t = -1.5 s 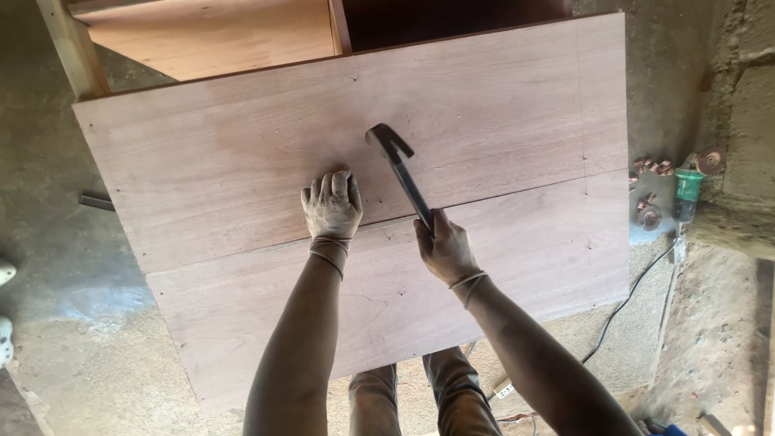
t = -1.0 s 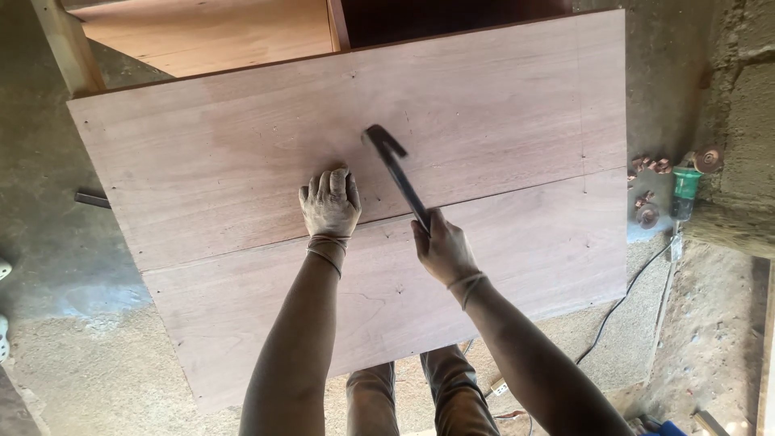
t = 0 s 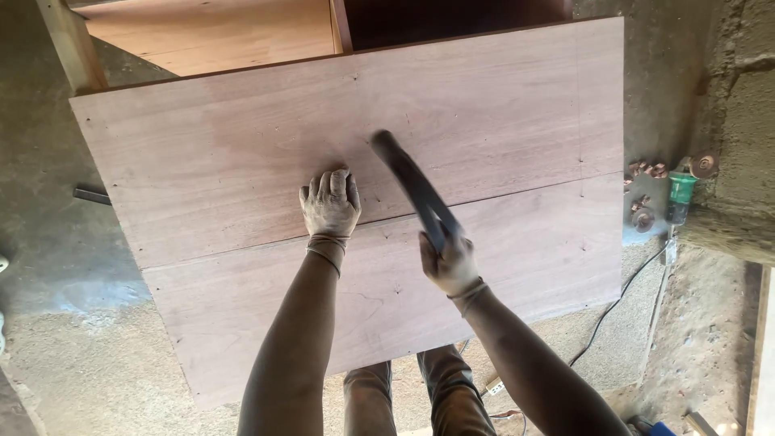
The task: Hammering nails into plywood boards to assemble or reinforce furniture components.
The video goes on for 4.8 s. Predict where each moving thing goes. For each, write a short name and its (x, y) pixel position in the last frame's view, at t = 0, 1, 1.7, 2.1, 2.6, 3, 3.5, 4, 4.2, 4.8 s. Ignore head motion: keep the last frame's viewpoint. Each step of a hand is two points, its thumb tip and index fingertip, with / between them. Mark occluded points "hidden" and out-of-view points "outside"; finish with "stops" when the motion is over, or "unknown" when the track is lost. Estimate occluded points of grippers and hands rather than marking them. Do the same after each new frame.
black claw hammer: (418, 190) (499, 286) (591, 430) (616, 418) (539, 267) (415, 120) (400, 120) (490, 193) (572, 251) (648, 284)
left hand: (350, 175)/(346, 170) (335, 210)/(331, 217) (362, 419)/(367, 407) (473, 398)/(480, 386) (349, 318)/(351, 305) (333, 291)/(328, 281) (340, 297)/(332, 287) (342, 304)/(339, 293) (388, 296)/(384, 282) (564, 167)/(571, 162)
right hand: (421, 233)/(431, 228) (500, 329)/(504, 329) outside (611, 433)/(610, 433) (564, 314)/(568, 304) (444, 175)/(452, 162) (425, 165)/(434, 155) (517, 233)/(518, 228) (592, 292)/(595, 286) (663, 326)/(667, 323)

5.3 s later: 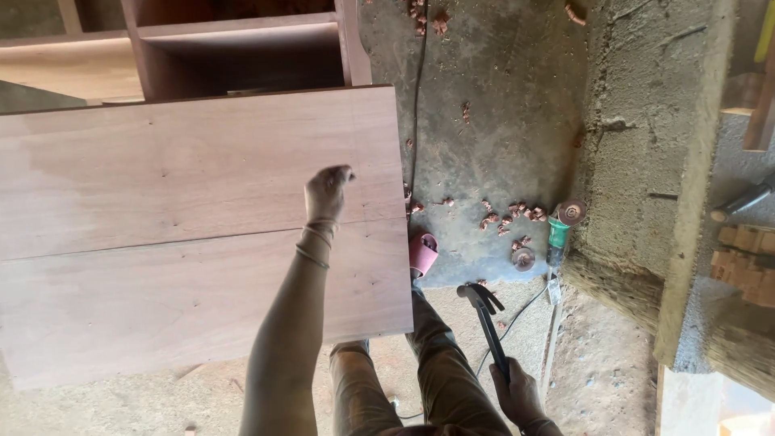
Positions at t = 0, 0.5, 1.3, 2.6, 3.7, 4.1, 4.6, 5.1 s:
black claw hammer: (490, 331) (489, 333) (455, 245) (390, 118) (394, 123) (390, 107) (392, 114) (400, 129)
small metal nail: hidden (352, 86) (357, 99) (357, 102) hidden hidden hidden hidden
left hand: (346, 169)/(348, 172) (348, 96)/(351, 87) (356, 102)/(349, 88) (354, 102)/(342, 83) (361, 99)/(354, 104) stops
right hand: (494, 369)/(500, 369) (493, 370)/(500, 369) (457, 280)/(461, 276) (401, 166)/(410, 167) (401, 172)/(411, 170) (399, 160)/(410, 158) (402, 165)/(413, 164) (409, 179)/(419, 183)

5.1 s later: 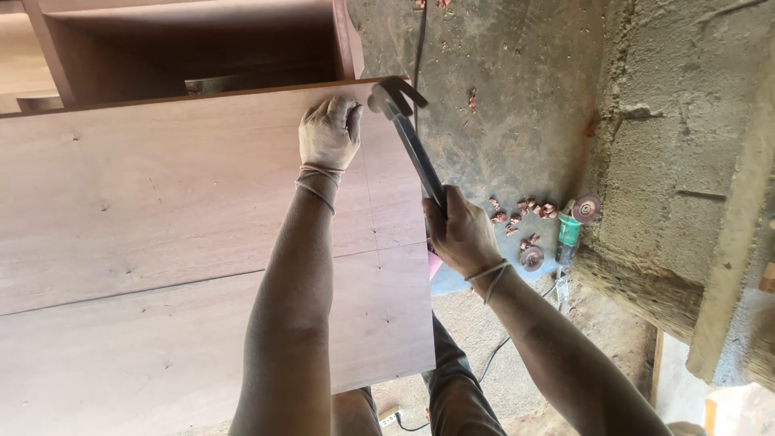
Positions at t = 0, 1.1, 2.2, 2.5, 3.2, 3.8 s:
black claw hammer: (412, 145) (396, 152) (403, 182) (403, 184) (394, 152) (391, 158)
left hand: (359, 107)/(353, 109) (321, 230)/(319, 224) stops
right hand: (426, 206)/(438, 210) (412, 207)/(425, 208) (402, 201)/(394, 214) (400, 205)/(395, 219) (412, 209)/(425, 203) (411, 213)/(421, 209)

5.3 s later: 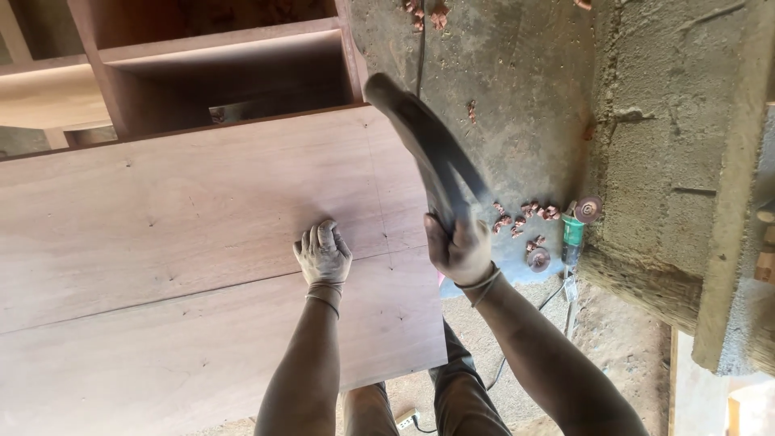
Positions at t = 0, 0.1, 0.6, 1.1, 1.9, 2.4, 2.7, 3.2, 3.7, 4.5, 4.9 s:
black claw hammer: (431, 157) (456, 188) (437, 162) (412, 151) (420, 157) (405, 159) (415, 158) (391, 157) (468, 288) (478, 315) (472, 309)
left hand: (335, 229)/(333, 222) (335, 228)/(334, 222) (336, 229)/(334, 222) (335, 229)/(334, 222) (334, 227)/(333, 221) (335, 228)/(333, 221) (333, 226)/(331, 219) (332, 225)/(330, 220) (339, 274)/(346, 274) (368, 173)/(367, 166) (368, 172)/(368, 167)
right hand: (431, 215)/(439, 197) (434, 223)/(457, 215) (432, 224)/(453, 207) (421, 208)/(431, 198) (415, 207)/(430, 199) (412, 207)/(424, 201) (415, 202)/(425, 194) (405, 196)/(416, 196) (466, 326)/(471, 327) (475, 352)/(479, 348) (470, 346)/(474, 343)

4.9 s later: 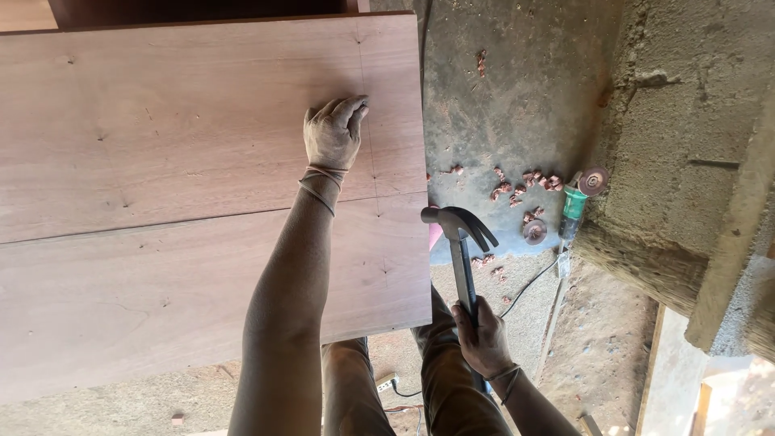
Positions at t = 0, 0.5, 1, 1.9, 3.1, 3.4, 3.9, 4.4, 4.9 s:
black claw hammer: (463, 271) (454, 243) (410, 148) (424, 158) (421, 151) (433, 159) (493, 190) (418, 177) (432, 152)
left hand: (365, 106)/(365, 99) (366, 107)/(367, 107) (367, 112)/(367, 113) (366, 111)/(365, 113) (336, 159)/(329, 150) stops
right hand: (456, 308)/(461, 306) (448, 281)/(454, 277) (419, 203)/(433, 200) (427, 210)/(437, 202) (428, 207)/(440, 200) (432, 214)/(446, 203) (445, 226)/(448, 220) (416, 187)/(404, 208) (426, 211)/(438, 203)

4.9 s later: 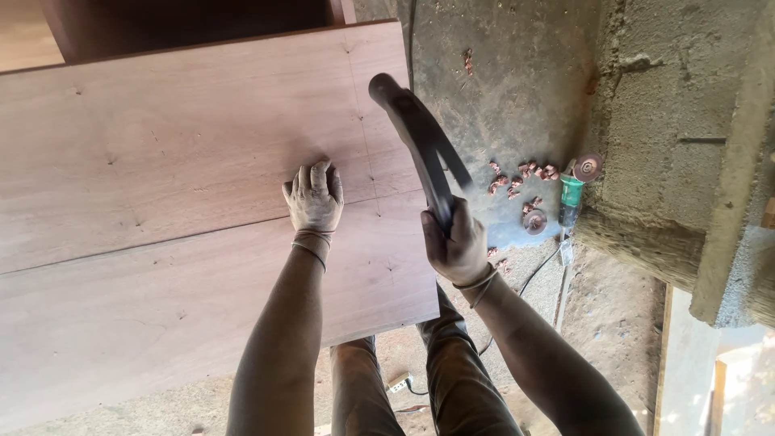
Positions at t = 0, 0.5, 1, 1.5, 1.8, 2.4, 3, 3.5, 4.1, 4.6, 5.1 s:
black claw hammer: (425, 155) (406, 146) (400, 151) (400, 153) (459, 184) (485, 224) (432, 176) (396, 162) (403, 157) (456, 237) (480, 280)
left hand: (335, 171)/(327, 162) (335, 171)/(327, 161) (335, 171)/(326, 159) (337, 173)/(327, 162) (338, 173)/(329, 162) (338, 172)/(330, 162) (338, 174)/(330, 165) (337, 175)/(329, 165) (336, 174)/(328, 164) (358, 133)/(353, 120) (383, 158)/(376, 144)
right hand: (424, 212)/(435, 204) (414, 202)/(425, 203) (411, 198)/(423, 201) (413, 197)/(422, 199) (433, 216)/(442, 204) (433, 218)/(435, 216) (424, 208)/(427, 204) (411, 203)/(421, 200) (411, 200)/(422, 199) (458, 276)/(465, 275) (477, 318)/(484, 317)

